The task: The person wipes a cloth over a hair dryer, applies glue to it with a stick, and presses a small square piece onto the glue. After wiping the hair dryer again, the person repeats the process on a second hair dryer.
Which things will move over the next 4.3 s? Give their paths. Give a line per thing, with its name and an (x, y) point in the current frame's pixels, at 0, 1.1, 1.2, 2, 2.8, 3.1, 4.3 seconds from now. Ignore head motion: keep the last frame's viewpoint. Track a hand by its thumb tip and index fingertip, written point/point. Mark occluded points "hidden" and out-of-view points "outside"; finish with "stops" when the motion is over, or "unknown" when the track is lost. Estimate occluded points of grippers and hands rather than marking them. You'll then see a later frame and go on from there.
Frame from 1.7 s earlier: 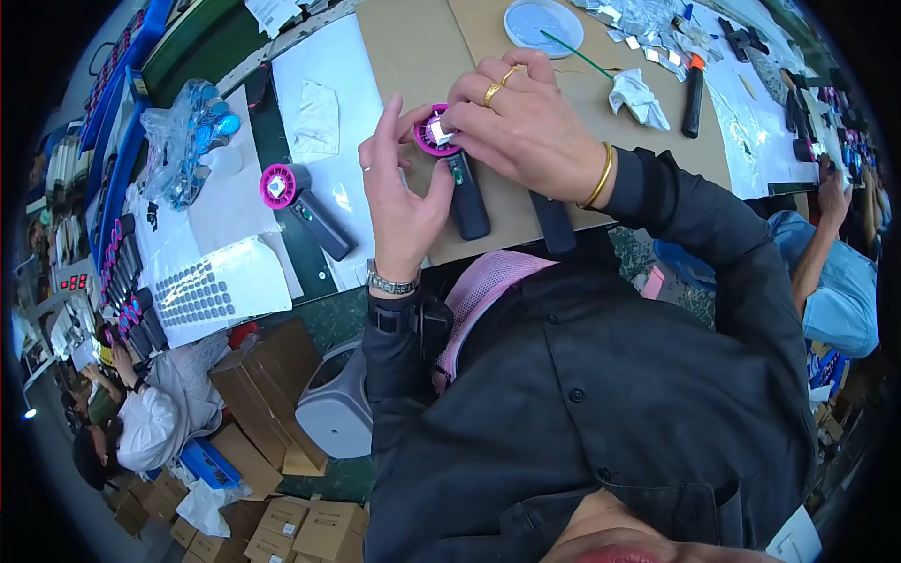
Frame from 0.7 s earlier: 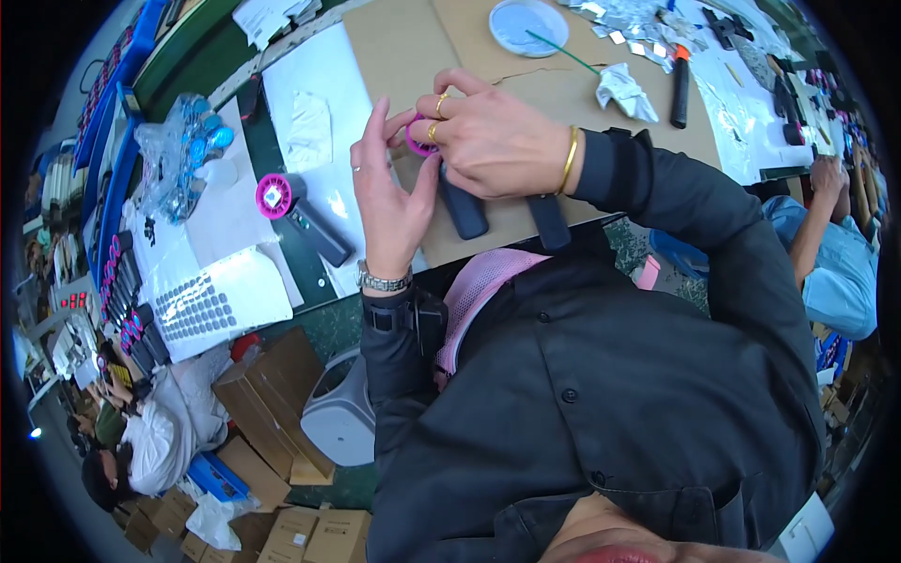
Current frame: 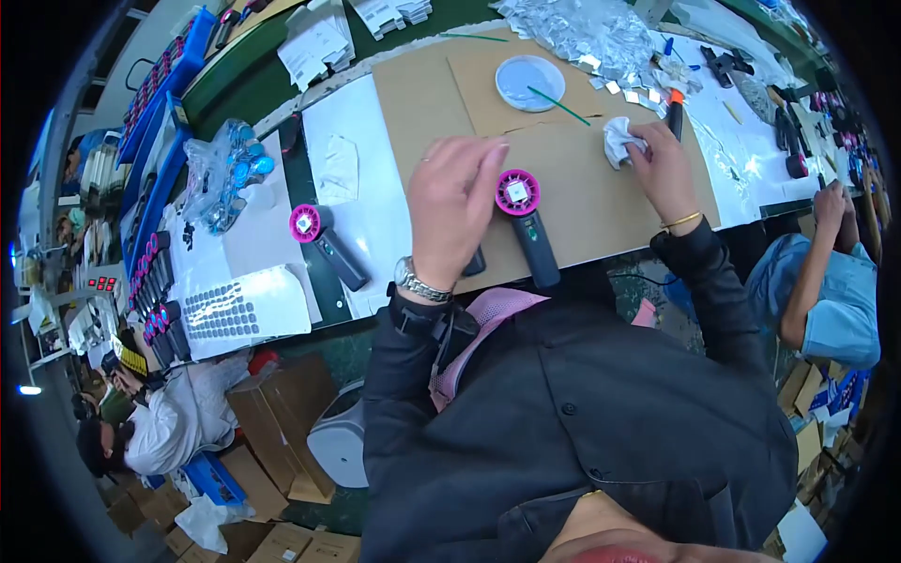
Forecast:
thin green stick: (559, 106) (559, 106) (559, 106) (552, 107) (573, 84) (571, 67) (570, 69)
smudged white cloth: (619, 142) (489, 133) (470, 121) (415, 59) stops
left hand: (498, 160)/(498, 150) (490, 95)/(484, 90) (466, 79)/(460, 77) (466, 172)/(447, 142) (521, 227)/(501, 168) (520, 225)/(500, 167) (490, 94)/(468, 105)
right hand: (630, 145)/(631, 129) (537, 135)/(523, 133) (542, 132)/(529, 129) (561, 119)/(572, 99) (592, 86)/(591, 87) (600, 78)/(590, 78) (596, 78)/(579, 63)

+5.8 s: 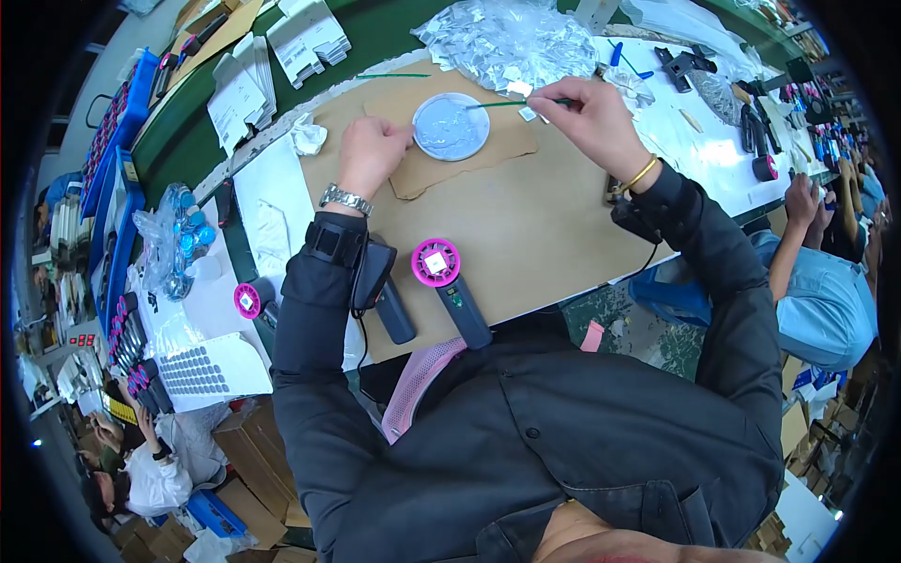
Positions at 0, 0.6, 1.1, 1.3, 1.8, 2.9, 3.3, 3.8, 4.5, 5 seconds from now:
dark handheld dryer with pink round head: (450, 293) (450, 293) (456, 290) (461, 282) (463, 264) stops
thin green stick: (510, 103) (497, 124) (500, 107) (500, 121) (505, 103) (506, 220) (498, 243) (503, 248) (507, 222) (510, 128)
left hand: (411, 130)/(399, 147) (427, 272)/(397, 229) (453, 283)/(419, 229) (458, 269)/(428, 212) (460, 256)/(421, 197) (455, 256)/(415, 203) (454, 254)/(414, 201) (457, 252)/(416, 200) (452, 256)/(416, 202) (390, 271)/(346, 229)
right hand: (536, 110)/(534, 102) (510, 120)/(514, 123) (519, 109)/(510, 112) (521, 115)/(514, 114) (532, 106)/(532, 117) (532, 224)/(527, 213) (533, 251)/(516, 244) (539, 261)/(521, 258) (535, 222)/(526, 215) (530, 130)/(529, 126)

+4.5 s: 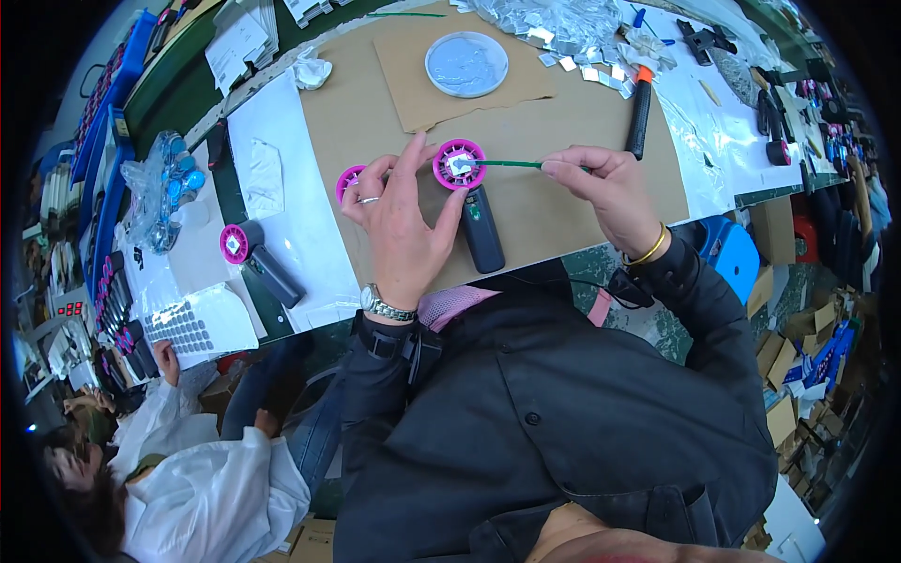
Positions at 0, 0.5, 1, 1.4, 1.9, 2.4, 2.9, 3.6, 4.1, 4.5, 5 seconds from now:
dark handheld dryer with pink round head: (376, 218) (382, 223) (380, 223) (384, 220) (407, 208) stops
thin green stick: (521, 165) (526, 73) (519, 66) (512, 62) (529, 76) (528, 42) (468, 115) (436, 187) (442, 195) (449, 165) (503, 71)
small white square piece: hidden (362, 189) (361, 191) (367, 187) (391, 173) stops
left hand: (460, 198)/(424, 135) (390, 213)/(345, 163) (381, 211)/(342, 166) (385, 206)/(346, 162) (409, 195)/(368, 149) (405, 202)/(363, 157) stops
right hand: (551, 166)/(541, 159) (548, 76)/(546, 73) (533, 67)/(531, 70) (530, 63)/(527, 69) (551, 69)/(546, 78) (566, 48)/(555, 57) (519, 116)/(501, 119) (487, 203)/(452, 188) (494, 215)/(459, 203) (484, 184)/(474, 158) (531, 91)/(527, 78)

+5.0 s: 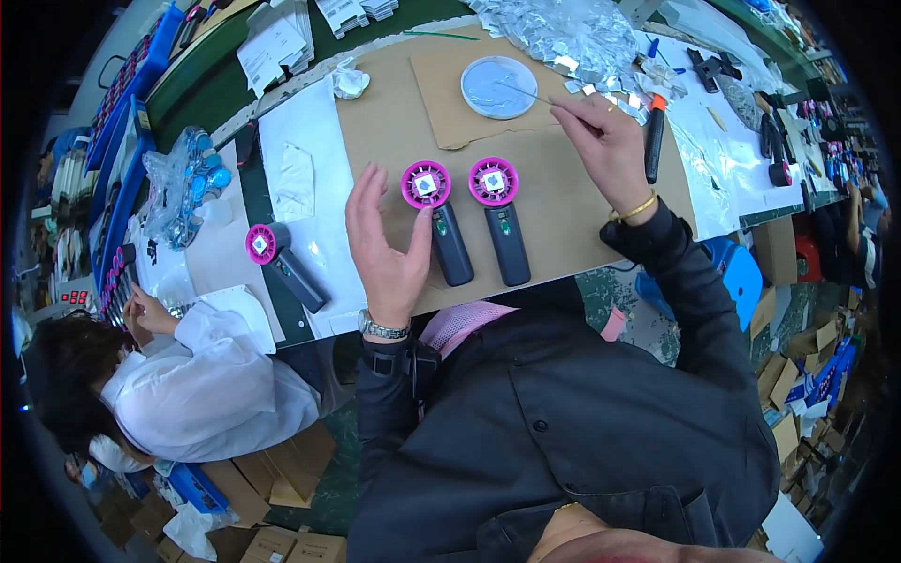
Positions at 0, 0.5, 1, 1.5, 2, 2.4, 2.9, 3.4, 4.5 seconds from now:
dark handheld dryer with pink round head: (439, 221) (439, 221) (435, 217) (327, 256) (290, 265) (295, 273) stops
dark handheld dryer with pink round head: (501, 220) (501, 220) (496, 215) (363, 229) (329, 248) stops
smudged white cloth: (351, 82) (351, 82) (351, 82) (351, 82) (351, 82) (351, 82) (355, 94) (397, 223) (415, 265)
small white square piece: (424, 184) (424, 184) (420, 184) (307, 224) (277, 236) stops
left hand: (424, 212)/(387, 170) (433, 238)/(371, 201) (465, 230)/(382, 187) (355, 257)/(276, 241) (308, 269)/(261, 252) (352, 123)/(338, 111) (353, 110)/(343, 112) (375, 227)/(364, 225) (373, 253)/(365, 235)
right hand: (557, 116)/(553, 104) (547, 166)/(559, 122) (487, 249)/(513, 177) (367, 251)/(372, 193) (356, 254)/(358, 218) (457, 237)/(465, 231) (476, 210)/(473, 197) (421, 207)/(408, 176) (450, 214)/(441, 200)

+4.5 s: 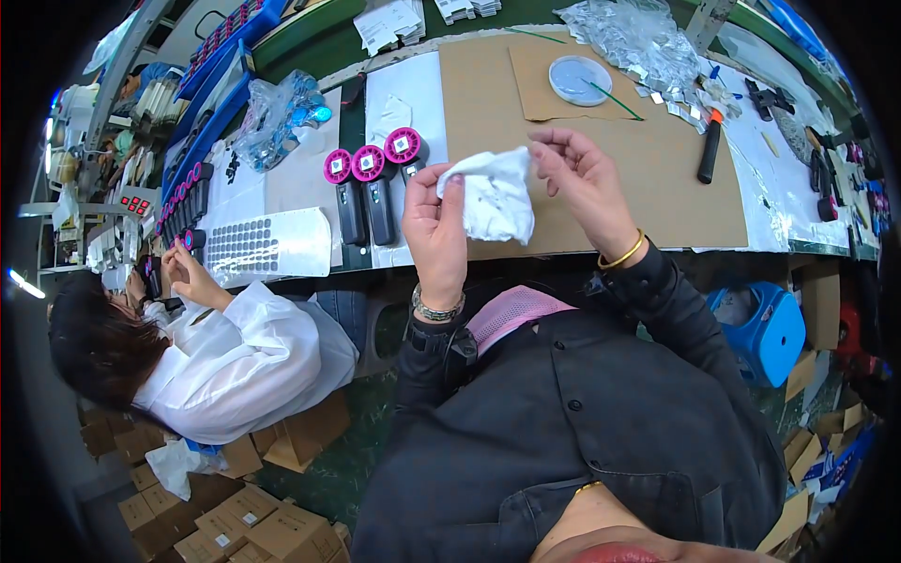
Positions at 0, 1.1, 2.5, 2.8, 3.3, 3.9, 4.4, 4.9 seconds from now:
smudged white cloth: (491, 194) (516, 138) (500, 104) (494, 125) (500, 112) (508, 117) (523, 114) (532, 133)
left hand: (455, 179)/(451, 165) (456, 158)/(454, 141) (499, 126)/(489, 104) (493, 136)/(484, 113) (497, 127)/(481, 100) (503, 128)/(494, 105) (516, 130)/(518, 105) (519, 136)/(516, 107)
right hand: (530, 156)/(524, 149) (531, 147)/(516, 150) (511, 115)/(500, 117) (505, 129)/(488, 132) (504, 120)/(488, 120) (505, 123)/(488, 123) (521, 127)/(508, 125) (525, 144)/(504, 139)

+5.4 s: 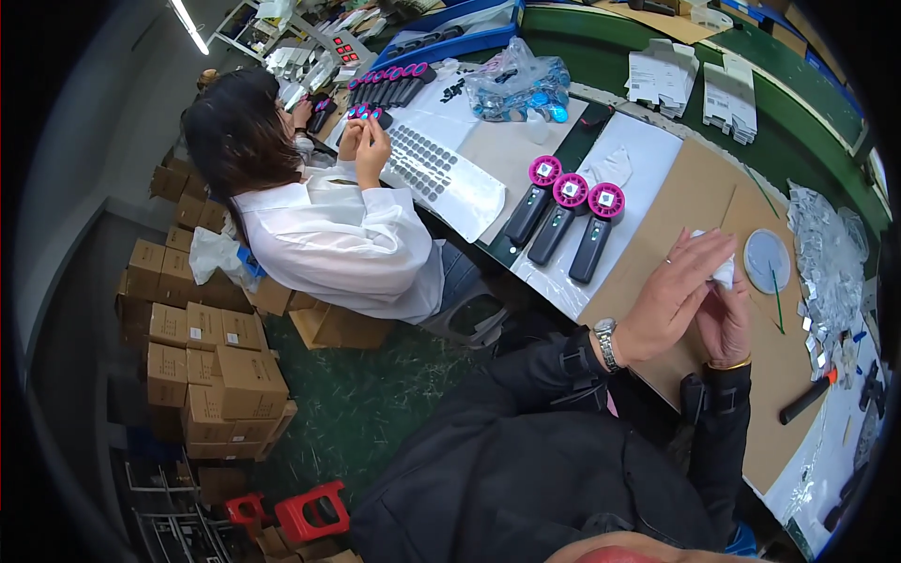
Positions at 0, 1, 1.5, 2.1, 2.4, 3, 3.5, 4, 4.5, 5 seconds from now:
smudged white cloth: (719, 267) (658, 247) (657, 242) (654, 212) (688, 248) (695, 185) (700, 183) (704, 181) stops
white cloth: hidden hidden hidden hidden hidden hidden hidden (776, 205) (756, 148) (703, 244)
left hand: (704, 288)/(730, 246) (649, 224)/(671, 209) (633, 217)/(646, 214) (655, 223)/(659, 215) (682, 257)/(693, 246) (700, 167)/(690, 170) (758, 192)/(750, 178) (778, 189)/(770, 181) (740, 106)/(738, 107) (697, 232)/(693, 232)
right hand: (723, 280)/(711, 249) (678, 259)/(672, 259) (714, 246)/(712, 229) (690, 264)/(688, 244) (700, 256)/(684, 239) (683, 246)/(664, 247) (664, 247)/(647, 257) (663, 249)/(645, 258) (682, 246)/(661, 250) (707, 249)/(695, 229)

